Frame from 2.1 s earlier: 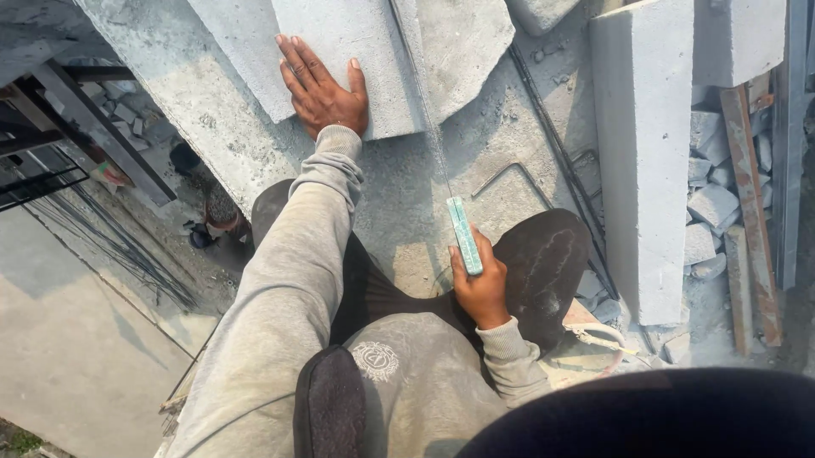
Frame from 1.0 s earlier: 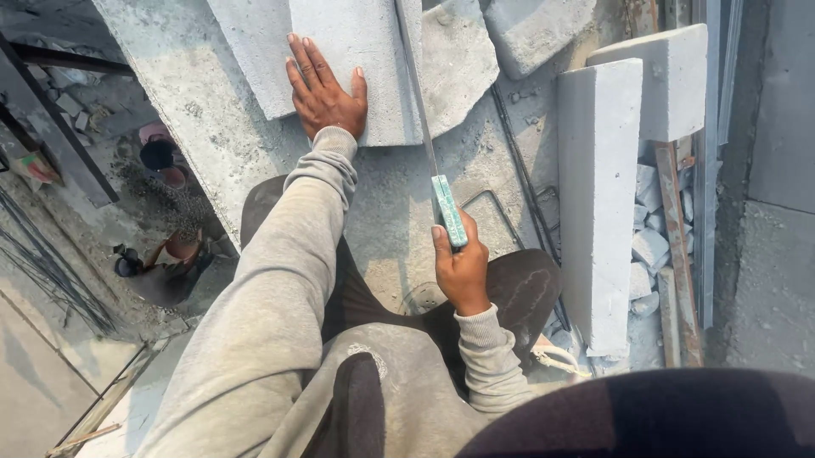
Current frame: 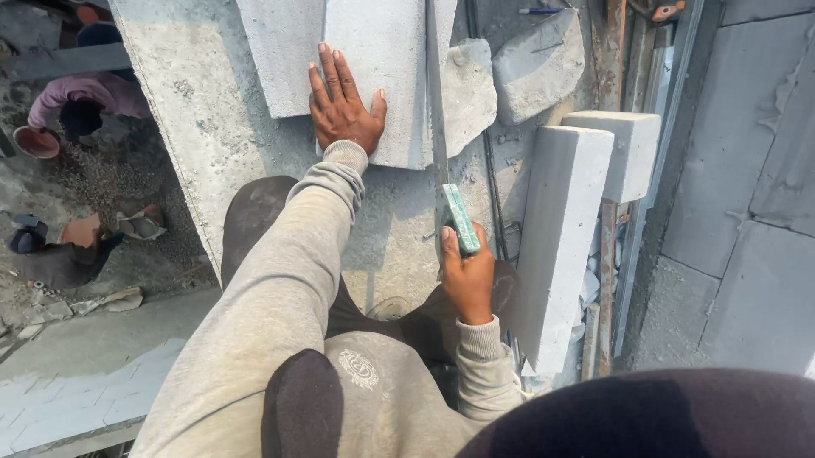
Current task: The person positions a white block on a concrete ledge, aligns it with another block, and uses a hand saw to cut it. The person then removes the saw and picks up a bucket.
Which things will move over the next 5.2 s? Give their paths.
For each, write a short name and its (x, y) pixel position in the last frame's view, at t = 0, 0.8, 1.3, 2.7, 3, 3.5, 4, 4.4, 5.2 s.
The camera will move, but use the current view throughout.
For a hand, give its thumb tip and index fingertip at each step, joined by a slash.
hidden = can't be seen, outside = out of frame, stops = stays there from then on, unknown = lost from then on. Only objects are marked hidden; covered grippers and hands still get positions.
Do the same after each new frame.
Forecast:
hand saw with teal handle: (439, 130) (439, 82) (438, 74) (431, 100) (439, 182) (441, 179) (422, 167) (426, 208) (425, 214)
left hand: (377, 97)/(333, 56) (381, 91)/(339, 50) (382, 88)/(339, 43) (358, 102)/(315, 63) (360, 88)/(322, 47) (357, 87)/(320, 46) (353, 87)/(313, 48) (359, 95)/(318, 59) (350, 93)/(311, 53)
right hand: (447, 230)/(451, 229) (442, 157)/(445, 160) (441, 160)/(446, 167) (416, 176)/(426, 179) (424, 277)/(441, 259) (428, 270)/(444, 253) (413, 259)/(423, 247) (416, 306)/(429, 290) (417, 307)/(434, 287)

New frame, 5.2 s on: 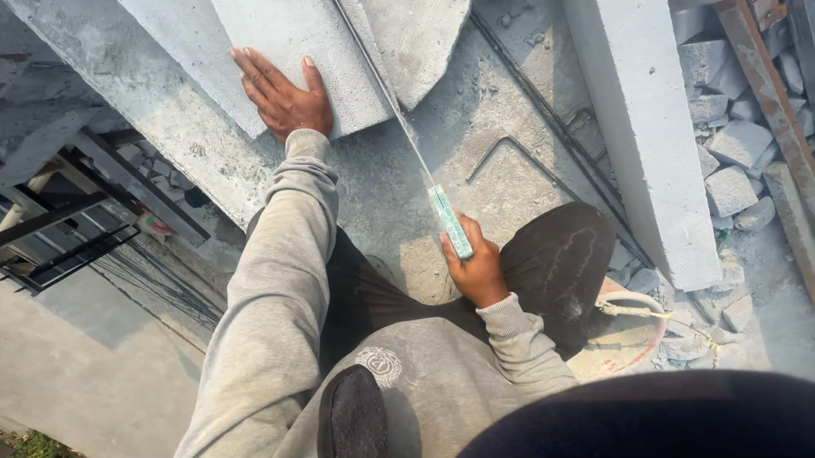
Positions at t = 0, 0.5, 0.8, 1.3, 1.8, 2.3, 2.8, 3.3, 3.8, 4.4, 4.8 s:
hand saw with teal handle: (406, 130) (403, 117) (372, 48) (387, 67) (382, 51) (370, 64) (372, 31) (372, 17) (383, 40) (422, 134) (385, 40)
left hand: (301, 47)/(241, 28) (305, 44)/(243, 29) (307, 48)/(245, 30) (300, 47)/(241, 26) (304, 46)/(243, 27) (298, 52)/(240, 36) (320, 46)/(256, 30) (319, 38)/(254, 20) (325, 40)/(260, 20) (313, 34)/(251, 17) (316, 44)/(253, 25)
right hand: (441, 230)/(452, 203) (442, 224)/(453, 196) (397, 139)/(407, 121) (417, 168)/(430, 142) (409, 155)/(422, 133) (405, 161)/(417, 139) (398, 110)/(412, 108) (399, 97)/(414, 99) (411, 137)/(423, 129) (459, 245)/(470, 216) (403, 126)/(418, 93)

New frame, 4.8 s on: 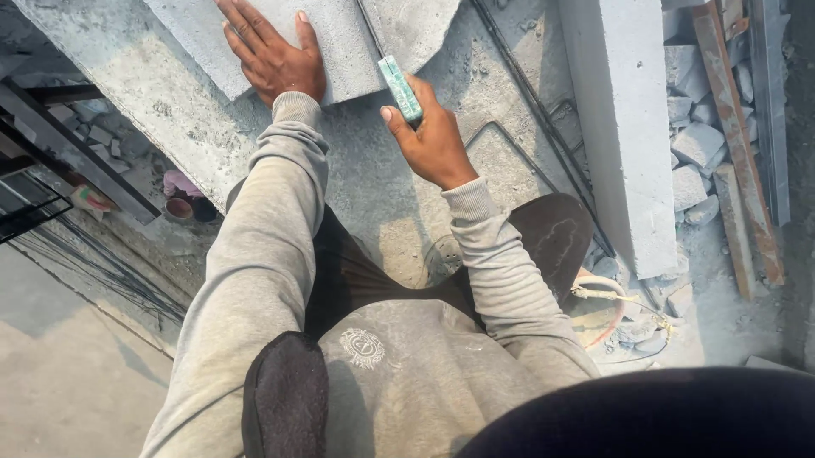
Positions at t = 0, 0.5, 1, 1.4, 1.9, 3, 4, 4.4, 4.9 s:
hand saw with teal handle: (371, 28) (388, 73) (417, 115) (397, 67) (414, 70) (430, 109) (425, 125) (409, 89) (420, 96)
left hand: (300, 31)/(237, 9) (300, 25)/(236, 2) (302, 37)/(248, 14) (295, 52)/(255, 51) (310, 27)/outside (309, 18)/outside (309, 25)/(246, 3) (310, 34)/(252, 8) (305, 28)/outside
right hand: (388, 114)/(403, 83) (409, 170)/(425, 145) (433, 222)/(454, 178) (394, 148)/(415, 113) (419, 164)/(437, 140) (451, 217)/(468, 183) (450, 236)/(466, 205) (432, 195)/(444, 169) (439, 202)/(454, 172)

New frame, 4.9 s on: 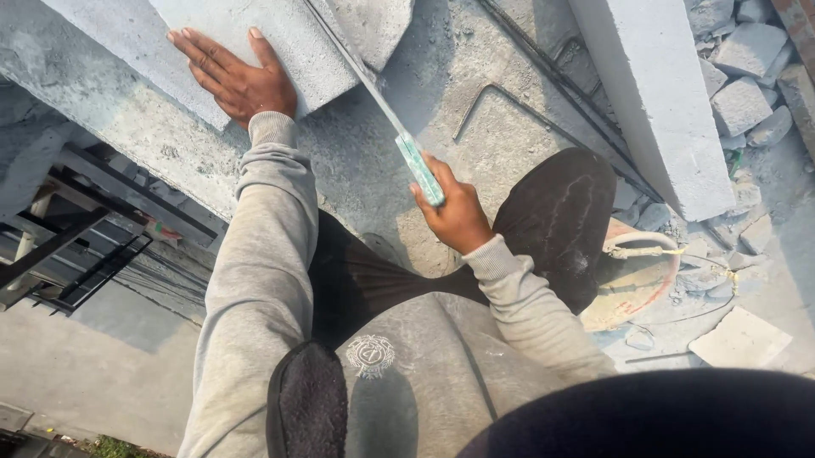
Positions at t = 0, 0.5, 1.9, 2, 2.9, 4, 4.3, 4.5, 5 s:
hand saw with teal handle: (368, 84) (384, 104) (369, 84) (399, 124) (373, 88) (380, 111) (376, 93) (361, 86) (361, 79)
left hand: (246, 39)/(179, 27) (248, 43)/(183, 31) (248, 48)/(185, 36) (246, 42)/(180, 31) (247, 49)/(183, 38) (230, 52)/(171, 42) (246, 47)/(180, 40) (240, 62)/(178, 57) (242, 49)/(175, 39)
right hand: (414, 190)/(424, 154) (425, 204)/(438, 167) (401, 182)/(412, 147) (444, 227)/(456, 188) (418, 190)/(425, 153) (427, 205)/(434, 172) (423, 184)/(430, 151) (405, 165)/(411, 139) (409, 169)/(416, 138)

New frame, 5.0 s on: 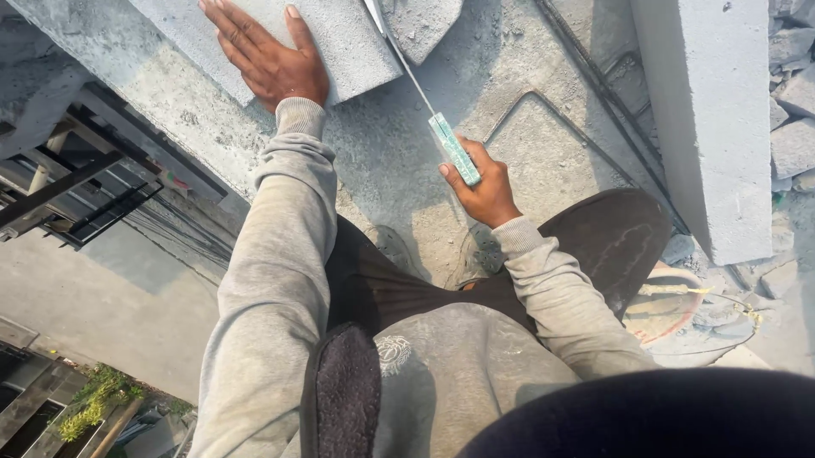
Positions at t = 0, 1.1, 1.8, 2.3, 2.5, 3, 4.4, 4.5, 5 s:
hand saw with teal handle: (406, 66) (415, 87) outside outside outside outside outside stops
mortar-stained bucket with rope handle: (662, 305) (662, 305) hidden hidden hidden hidden (646, 332) (636, 320) (625, 363)
left hand: (285, 17)/outside outside outside outside outside outside (343, 15)/outside (311, 25)/outside (243, 116)/(207, 91)
right hand: (442, 167)/(453, 136) (471, 215)/(480, 183) (562, 48)/outside (517, 79)/(549, 10) (513, 69)/(535, 19) (485, 80)/(503, 40) (596, 348)/(592, 341) (592, 344)/(586, 339) (641, 358)/(633, 348)

